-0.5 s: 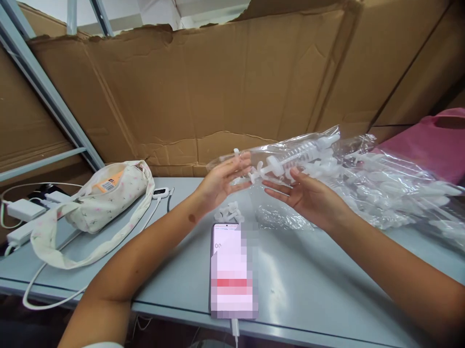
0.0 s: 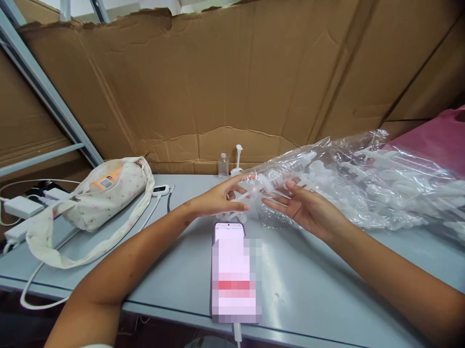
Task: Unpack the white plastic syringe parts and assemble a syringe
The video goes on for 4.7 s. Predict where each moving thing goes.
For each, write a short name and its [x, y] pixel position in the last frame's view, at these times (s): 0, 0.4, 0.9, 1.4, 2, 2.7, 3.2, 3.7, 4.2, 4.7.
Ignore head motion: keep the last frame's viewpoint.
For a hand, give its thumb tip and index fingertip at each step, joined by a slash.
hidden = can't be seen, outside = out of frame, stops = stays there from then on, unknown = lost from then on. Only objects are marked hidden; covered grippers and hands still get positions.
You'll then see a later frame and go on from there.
clear plastic bag: [305, 172] [310, 172] [312, 168] [313, 171] [304, 157] [311, 131] [361, 105] [343, 153] [306, 183] [281, 241]
clear syringe with white plunger: [280, 175] [257, 183] [211, 182] [205, 186] stops
bunch of small white plastic parts: [320, 177] [325, 177] [333, 175] [339, 168] [308, 167] [243, 211] [245, 215] [246, 207] [240, 213] [240, 213]
left hand: [251, 210]/[255, 179] [239, 197]/[234, 202] [198, 189]/[194, 191] [202, 195]/[201, 191] [238, 210]/[241, 201] [238, 210]/[240, 199] [258, 211]/[260, 205] [253, 215]/[255, 212] [244, 204]/[250, 202] [251, 193]/[244, 203]
right hand: [283, 181]/[280, 180] [292, 179]/[294, 181] [310, 172]/[309, 165] [300, 176]/[299, 164] [285, 176]/[278, 166] [288, 159]/[280, 157] [332, 132]/[321, 128] [333, 160]/[325, 153] [319, 175]/[309, 166] [280, 207]/[262, 214]

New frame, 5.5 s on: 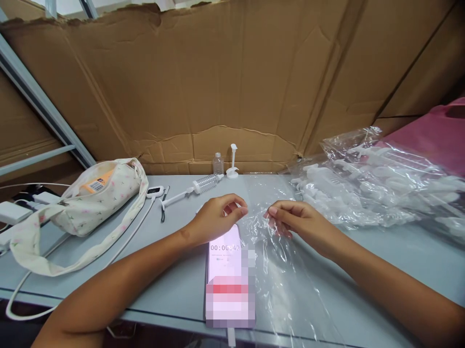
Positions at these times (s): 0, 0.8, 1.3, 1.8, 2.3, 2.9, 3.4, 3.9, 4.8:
clear plastic bag: [280, 266] [291, 269] [285, 252] [276, 239] [250, 209] [258, 195] [244, 185] [250, 190] [249, 195]
left hand: [248, 209]/[247, 212] [239, 213]/[236, 223] [233, 199]/[232, 203] [240, 202]/[248, 210] [230, 191]/[234, 204] [236, 211]/[236, 222] [224, 191]/[219, 176] [247, 217]/[255, 214] [244, 212]/[226, 178]
right hand: [267, 208]/[269, 222] [279, 197]/[286, 214] [291, 182]/[288, 195] [299, 180]/[281, 186] [272, 209]/[277, 223] [282, 195]/[287, 207] [267, 216]/[273, 216] [291, 195]/[274, 181] [258, 217]/[271, 186]

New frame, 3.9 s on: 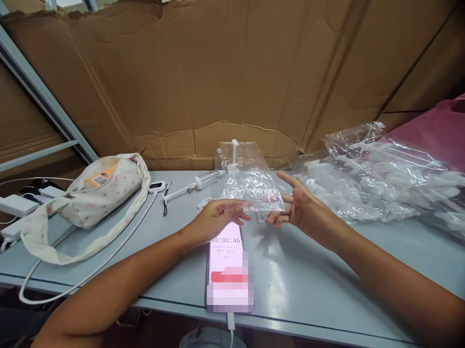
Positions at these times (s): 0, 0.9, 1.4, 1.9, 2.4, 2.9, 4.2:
clear plastic bag: [251, 184] [250, 188] [253, 203] [253, 197] [268, 170] [274, 195] [261, 177]
clear syringe with white plunger: [198, 183] [198, 183] [198, 183] [198, 183] [198, 183] [200, 179] [261, 173]
left hand: [247, 209]/[255, 207] [245, 205]/[228, 173] [254, 215]/[240, 177] [245, 205]/[239, 176] [250, 198]/[247, 166] [201, 184]/[201, 169] [227, 180]/[243, 162]
right hand: [291, 188]/[274, 175] [258, 209]/[271, 180] [253, 214]/[266, 183] [261, 206]/[268, 178] [278, 202]/[278, 162] [284, 204]/[276, 183] [258, 184]/[258, 170]

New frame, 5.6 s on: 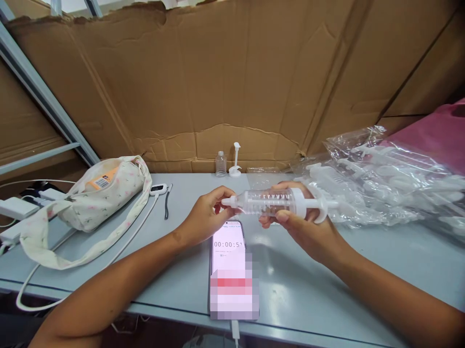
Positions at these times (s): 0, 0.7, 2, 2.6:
clear syringe with white plunger: [285, 202] [282, 203] [323, 183] [295, 195]
left hand: [241, 209]/[237, 208] [235, 194]/[236, 196] [249, 214]/[247, 212] [286, 224]/[277, 187]
right hand: [277, 212]/[278, 190] [273, 212]/[273, 192] [298, 196]/[307, 173] [316, 182]/[281, 184]

